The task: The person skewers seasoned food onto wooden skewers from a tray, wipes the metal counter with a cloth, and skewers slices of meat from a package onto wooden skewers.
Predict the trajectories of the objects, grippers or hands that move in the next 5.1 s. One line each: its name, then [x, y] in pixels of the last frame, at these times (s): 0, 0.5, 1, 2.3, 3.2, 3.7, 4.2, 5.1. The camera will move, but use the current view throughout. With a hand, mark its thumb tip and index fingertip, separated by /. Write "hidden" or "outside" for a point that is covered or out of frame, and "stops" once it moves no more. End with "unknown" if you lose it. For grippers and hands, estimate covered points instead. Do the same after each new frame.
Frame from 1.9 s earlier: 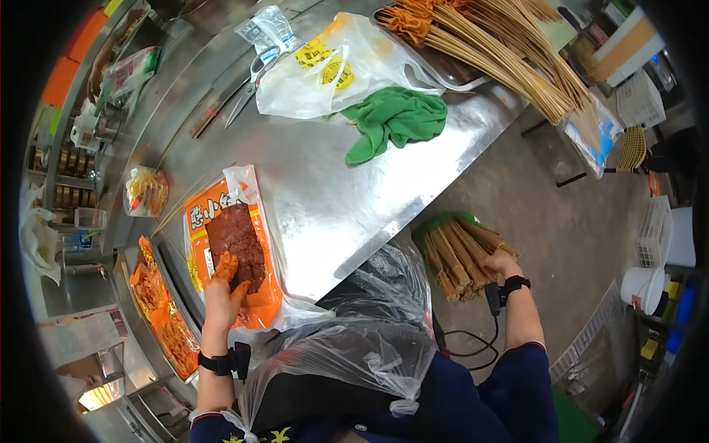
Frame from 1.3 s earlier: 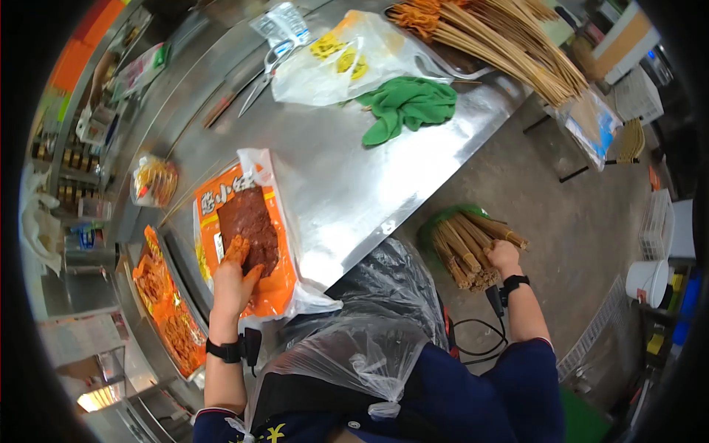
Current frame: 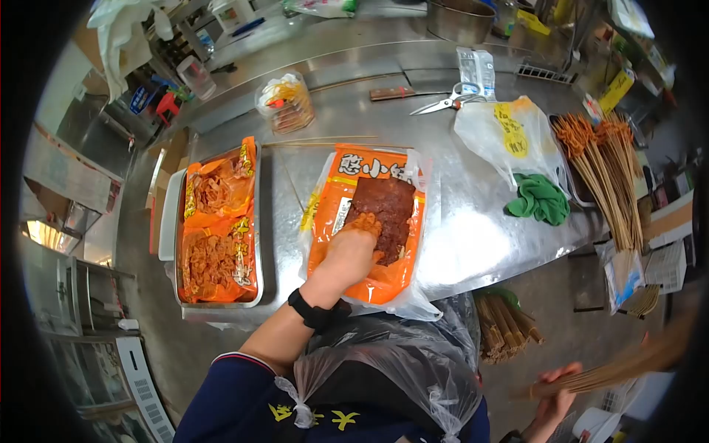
bundle of wooden skewers: [609, 370] [532, 210] [403, 273] [419, 281] [414, 281] [406, 283] stops
left hand: [375, 253]/[372, 230] [341, 261]/[347, 250] [334, 232]/[342, 225] [353, 260]/[348, 251] [348, 265]/[345, 251] [336, 238]/[342, 240] [338, 238]/[342, 237] [339, 244]/[343, 242]
right hand: [567, 378]/[569, 369] [478, 221]/[489, 212] [412, 299]/[409, 299] [412, 304]/[412, 302] [409, 304]/[409, 302] [402, 309]/[402, 306] stops

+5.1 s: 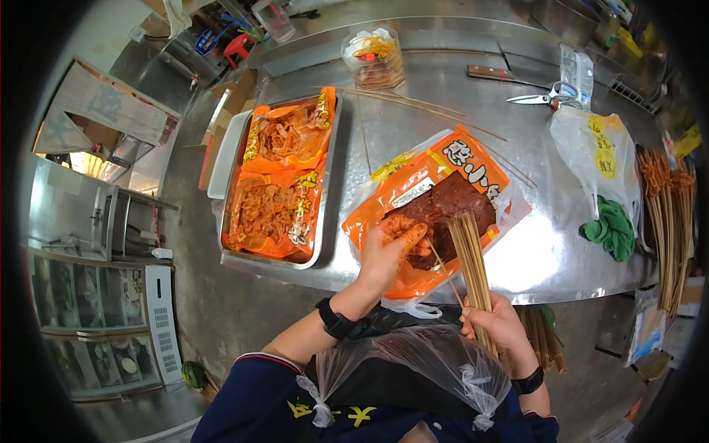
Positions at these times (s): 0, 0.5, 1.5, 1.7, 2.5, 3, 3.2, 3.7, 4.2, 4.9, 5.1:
marinated meat slice: [423, 234] [431, 245] [446, 248] [451, 251] hidden hidden hidden hidden hidden hidden hidden
marinated meat slice: hidden hidden hidden [423, 250] [413, 215] [428, 233] [423, 222] [421, 223] [428, 233] [440, 243] [447, 242]
left hand: [420, 226]/[424, 224] [424, 230]/[437, 229] [418, 264]/[421, 249] [421, 272]/[421, 258] [405, 207]/[413, 213] [422, 235]/[421, 225] [418, 221]/[418, 213] [420, 221]/[420, 207] [420, 222]/[427, 221] [441, 239]/[441, 239] [410, 226]/[410, 212]
right hand: [465, 309]/[465, 304] [465, 310]/[465, 305] [479, 305]/[472, 287] [475, 306]/[470, 291] [457, 304]/[461, 294] [459, 303]/[461, 293] [457, 303]/[460, 293] [456, 304]/[459, 294] [459, 303]/[462, 292] [465, 308]/[459, 294] [478, 304]/[469, 285]

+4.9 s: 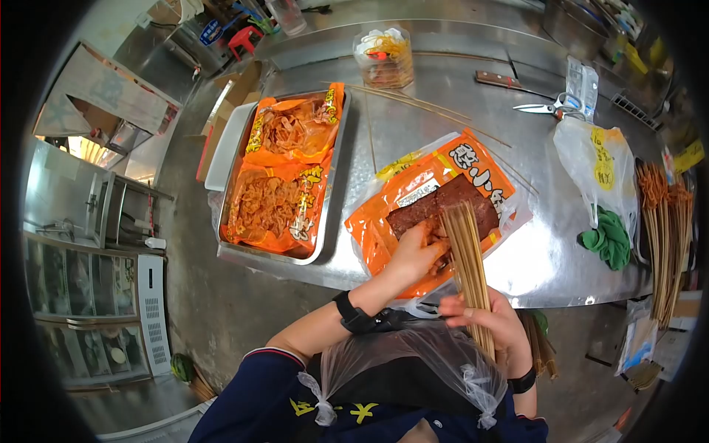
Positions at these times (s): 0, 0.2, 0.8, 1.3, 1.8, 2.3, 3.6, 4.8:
bundle of wooden skewers: [472, 277] [486, 277] [483, 279] [481, 278] [479, 279] [473, 280] [473, 279] [510, 280]
marinated meat slice: hidden [412, 218] [423, 218] [422, 219] [426, 210] [425, 210] [430, 223] [459, 243]
left hand: [445, 240]/[445, 240] [415, 226]/[416, 212] [425, 230]/[423, 219] [431, 226]/[422, 220] [429, 218]/[424, 214] [418, 209]/[423, 210] [427, 218]/[434, 217] [443, 230]/[450, 217]
right hand: [467, 309]/[461, 295] [481, 305]/[472, 286] [478, 306]/[470, 290] [474, 306]/[471, 292] [471, 306]/[469, 291] [461, 308]/[462, 292] [463, 305]/[462, 286] [505, 312]/[495, 293]

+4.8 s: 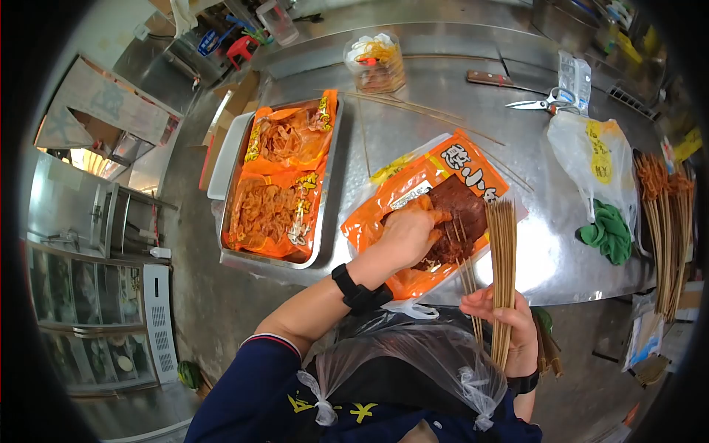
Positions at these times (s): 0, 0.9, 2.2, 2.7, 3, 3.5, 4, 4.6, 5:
bundle of wooden skewers: [503, 278] [504, 283] [463, 280] [469, 279] [470, 278] [473, 276] [481, 275] [469, 277] [467, 278]
marinated meat slice: [436, 215] [436, 219] [414, 212] [422, 218] [431, 239] [442, 239] [454, 237] hidden hidden
left hand: [436, 231]/[443, 217] [434, 232]/[429, 223] [410, 216]/[418, 205] [416, 212]/[421, 208] [426, 230]/[428, 230] [439, 234]/[439, 232] [413, 216]/[419, 200] [407, 203]/[411, 206] [412, 206]/[416, 205]
right hand: [499, 310]/[489, 292] [495, 312]/[488, 294] [454, 308]/[453, 296] [458, 311]/[457, 297] [459, 308]/[459, 294] [466, 309]/[461, 288] [473, 299]/[466, 274] [463, 301]/[460, 286] [456, 307]/[458, 298]

